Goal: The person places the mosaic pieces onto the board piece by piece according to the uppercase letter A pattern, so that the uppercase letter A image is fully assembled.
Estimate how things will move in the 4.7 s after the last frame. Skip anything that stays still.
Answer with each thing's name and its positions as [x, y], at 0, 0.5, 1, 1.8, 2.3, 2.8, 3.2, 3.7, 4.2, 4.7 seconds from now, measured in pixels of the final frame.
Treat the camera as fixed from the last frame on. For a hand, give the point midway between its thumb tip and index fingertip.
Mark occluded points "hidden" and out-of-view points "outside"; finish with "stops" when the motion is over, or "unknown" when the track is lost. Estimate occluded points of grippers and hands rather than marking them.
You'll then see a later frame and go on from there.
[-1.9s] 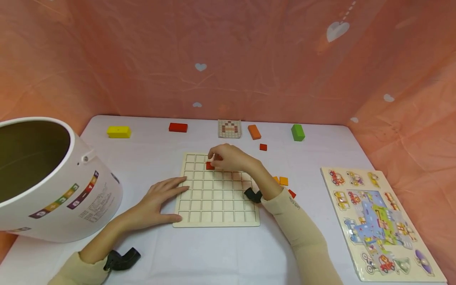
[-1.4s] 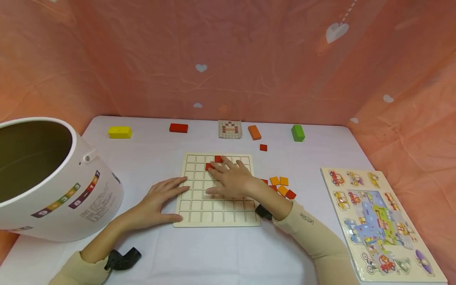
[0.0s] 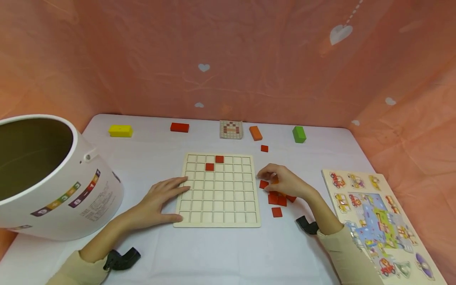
red square mosaic tile: [264, 184] [264, 186] [248, 176] [228, 167] stops
red square mosaic tile: [291, 199] [291, 199] [291, 199] [291, 199] [291, 199] [291, 199] [291, 199] [291, 196] [293, 196] [244, 174]
right hand: [258, 183] [257, 187] [243, 178] [223, 166] [224, 166] [259, 167] [281, 188] [285, 196] [287, 196] [241, 174]

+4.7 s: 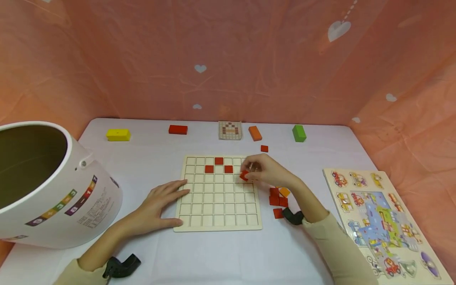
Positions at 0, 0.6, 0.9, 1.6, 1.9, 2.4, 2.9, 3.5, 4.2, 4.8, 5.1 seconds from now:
red square mosaic tile: [244, 175] [201, 175] [201, 177] stops
red square mosaic tile: [274, 192] [274, 192] [274, 192] [274, 192] [274, 192] [275, 192] [275, 192] [262, 182] [205, 187] [202, 188] [200, 187]
right hand: [241, 176] [197, 173] [198, 173] [199, 198] [201, 196] [256, 190] [271, 194] [256, 187] [201, 186] [204, 197] [203, 206]

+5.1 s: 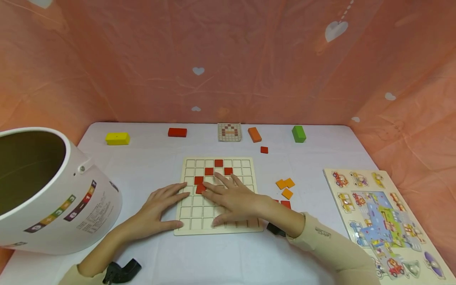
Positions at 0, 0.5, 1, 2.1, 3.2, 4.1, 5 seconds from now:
red square mosaic tile: [274, 203] [274, 203] [274, 203] [275, 206] [201, 197] [198, 200] [198, 200]
right hand: [203, 208] [212, 200] [270, 203] [269, 207] [199, 194] [201, 218] [244, 197]

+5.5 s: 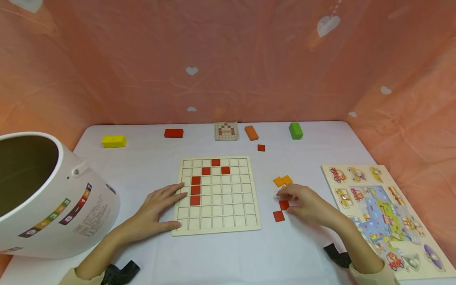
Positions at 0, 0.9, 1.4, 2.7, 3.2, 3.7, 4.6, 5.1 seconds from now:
red square mosaic tile: [284, 205] [288, 208] [278, 202] [235, 179] stops
red square mosaic tile: [279, 216] [279, 216] [279, 216] [279, 216] [279, 216] [279, 216] [280, 218] [246, 193]
right hand: [280, 204] [281, 211] [272, 203] [232, 177] [249, 161] [270, 210] [269, 219] [243, 193]

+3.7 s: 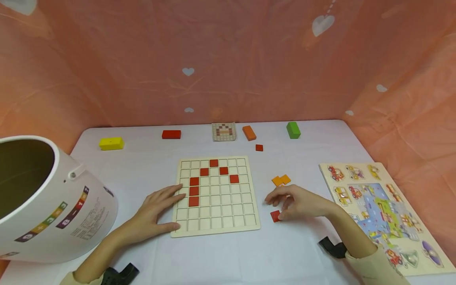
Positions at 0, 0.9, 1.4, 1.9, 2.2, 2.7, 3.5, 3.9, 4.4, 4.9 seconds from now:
red square mosaic tile: [276, 216] [278, 218] [244, 193] [236, 188] stops
right hand: [268, 209] [267, 219] [241, 193] [232, 187] [233, 186] [234, 184] [259, 141] [256, 148] [255, 154] [251, 153]

